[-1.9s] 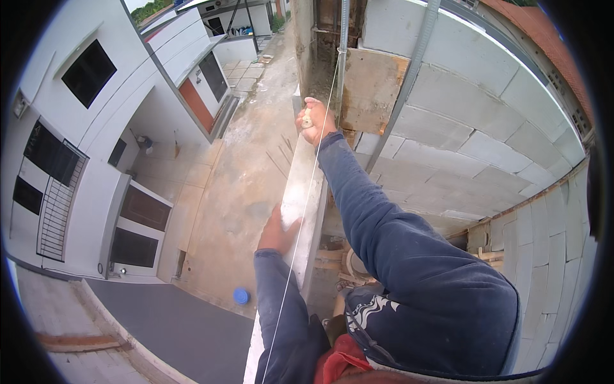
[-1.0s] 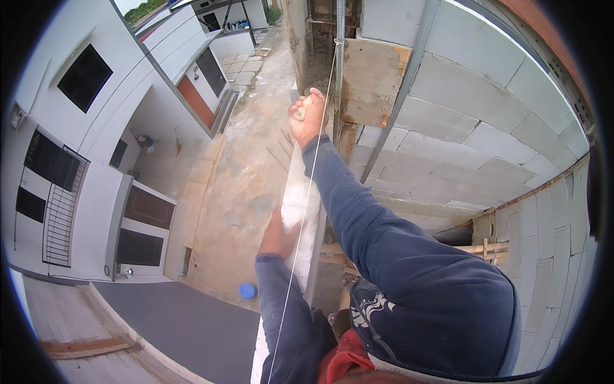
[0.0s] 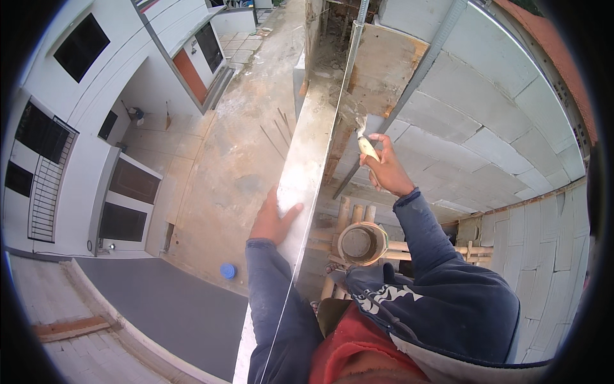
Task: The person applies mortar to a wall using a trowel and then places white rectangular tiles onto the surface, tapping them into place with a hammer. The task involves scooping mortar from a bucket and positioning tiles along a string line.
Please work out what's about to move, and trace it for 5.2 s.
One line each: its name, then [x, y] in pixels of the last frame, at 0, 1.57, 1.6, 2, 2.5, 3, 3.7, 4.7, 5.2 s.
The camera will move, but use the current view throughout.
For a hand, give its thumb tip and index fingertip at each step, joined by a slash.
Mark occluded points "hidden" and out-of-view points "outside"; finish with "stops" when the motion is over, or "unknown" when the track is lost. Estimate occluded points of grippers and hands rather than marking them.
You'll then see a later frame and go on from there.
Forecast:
steel trowel with pale wooden handle: [361, 129] [389, 110] [390, 111] [372, 113] [356, 124] [385, 144] [372, 89] [345, 86] [355, 115]
right hand: [365, 156]/[370, 138] [401, 130]/[404, 123] [401, 132]/[403, 123] [376, 136]/[380, 126] [358, 145]/[364, 136] [381, 163]/[386, 156] [383, 123]/[380, 109] [342, 107]/[346, 109] [371, 133]/[368, 134]

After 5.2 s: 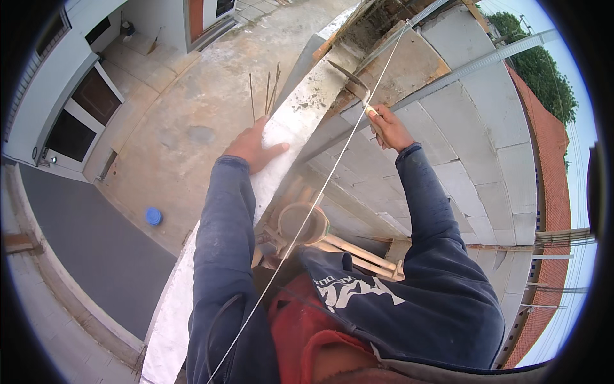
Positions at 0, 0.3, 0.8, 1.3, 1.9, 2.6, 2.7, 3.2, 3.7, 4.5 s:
steel trowel with pale wooden handle: [362, 92] [346, 102] [353, 81] [261, 204] [206, 305] [230, 281] [231, 274] [350, 139] [302, 120] [313, 141]
left hand: [287, 145]/[263, 118] [261, 112]/[235, 101] [232, 239]/[201, 216] [190, 358]/[162, 364] [175, 364]/[154, 366] [164, 321]/[130, 313] [162, 309]/[127, 300] [245, 289]/[228, 271] [233, 325]/[225, 321] [235, 309]/[233, 307]
right hand: [369, 113]/[365, 114] [353, 126]/[353, 122] [373, 88]/[363, 91] [295, 209]/[283, 209] [252, 315]/[238, 303] [274, 296]/[260, 282] [278, 284]/[263, 273] [343, 168]/[350, 159] [309, 153]/[314, 144] [331, 182]/[331, 163]

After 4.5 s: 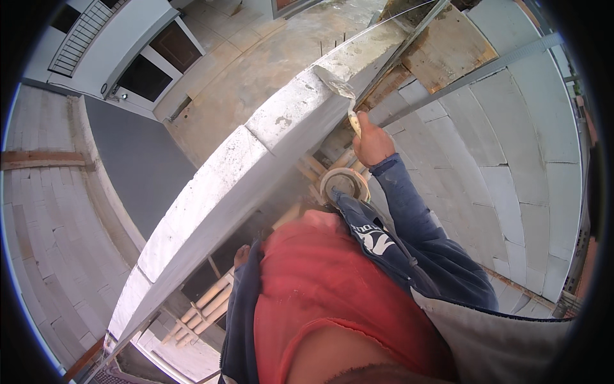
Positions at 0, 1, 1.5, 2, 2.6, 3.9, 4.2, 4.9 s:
steel trowel with pale wooden handle: [345, 94] [236, 203] [286, 198] [250, 168] [280, 167] [367, 196] [366, 203] [355, 185]
left hand: [252, 246]/[251, 244] [241, 284]/[242, 282] [223, 266]/[222, 262] [219, 277]/[219, 275] [233, 277]/[233, 276] [236, 276]/[228, 281] [226, 273]/[223, 275] [253, 252]/[248, 247]
right hand: [358, 135]/[361, 117] [257, 225]/[258, 227] [294, 224]/[293, 226] [261, 177]/[265, 173] [287, 192]/[292, 179] [352, 211]/[359, 213] [354, 209]/[358, 212] [339, 201]/[344, 198]

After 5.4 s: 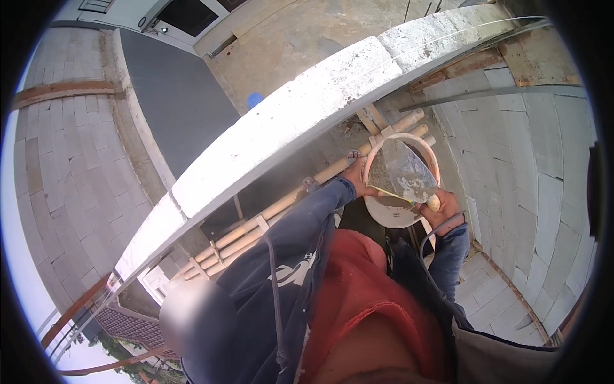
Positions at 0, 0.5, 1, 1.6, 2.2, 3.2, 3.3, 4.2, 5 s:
steel trowel with pale wooden handle: [414, 180] [295, 227] [259, 240] [250, 214] [210, 239] [220, 244] [219, 244] [195, 268] [197, 315]
orange mortar bucket: [399, 177] [283, 203] [252, 254] [259, 292] [225, 305] [194, 284] [193, 278] stops
left hand: [381, 193]/[367, 160] [321, 215]/[307, 209] [270, 261]/[270, 261] [277, 291]/[278, 291] [246, 307]/[248, 304] [213, 285]/[215, 285] [211, 279]/[213, 279] [203, 275]/[207, 267] [194, 312]/[197, 311]
right hand: [417, 205]/[420, 196] [313, 211]/[305, 204] [269, 227]/[263, 220] [259, 215]/[249, 205] [222, 236]/[214, 227] [221, 248]/[219, 239] [220, 251]/[219, 242] [199, 271]/[195, 262] [119, 272]/[116, 266]

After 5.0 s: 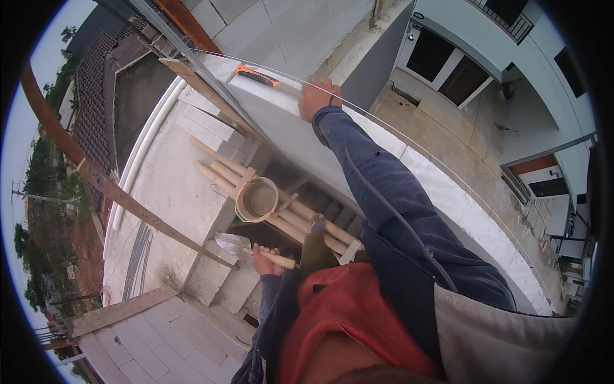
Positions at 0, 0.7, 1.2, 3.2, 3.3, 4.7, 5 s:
steel trowel with pale wooden handle: [251, 251] [265, 251] [314, 226] [208, 60] [206, 58] [200, 58] [204, 62]
hammer with orange and black handle: [276, 84] [406, 156] [455, 194] [428, 156] stops
left hand: [254, 243]/[260, 249] [268, 241]/[274, 247] [323, 220]/[327, 229] [283, 90]/[281, 83] stops
right hand: [305, 101]/[309, 92] [438, 184]/[439, 173] [462, 217]/[471, 201] [216, 65]/[215, 65] [216, 65]/[216, 65] [211, 63]/[210, 64] [211, 64]/[211, 66]

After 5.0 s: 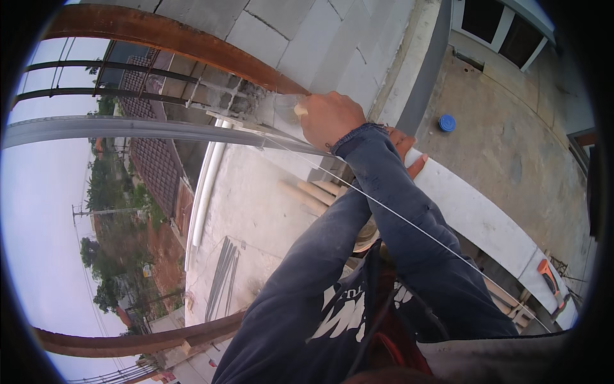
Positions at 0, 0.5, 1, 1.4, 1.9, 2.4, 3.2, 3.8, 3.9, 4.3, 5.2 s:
steel trowel with pale wooden handle: [290, 111] [285, 107] [277, 87] [280, 99] [265, 93] [276, 97] [274, 100] [282, 108] [270, 101] [270, 107] [246, 89]
right hand: [305, 117]/[303, 115] [306, 109]/[307, 105] [293, 89]/[291, 89] [294, 96]/[293, 93] [283, 93]/[281, 90] [291, 99]/[290, 102] [292, 94]/[290, 88] [293, 92]/[296, 91] [293, 88]/[293, 89] [288, 124]/[288, 125] [241, 61]/[241, 76]

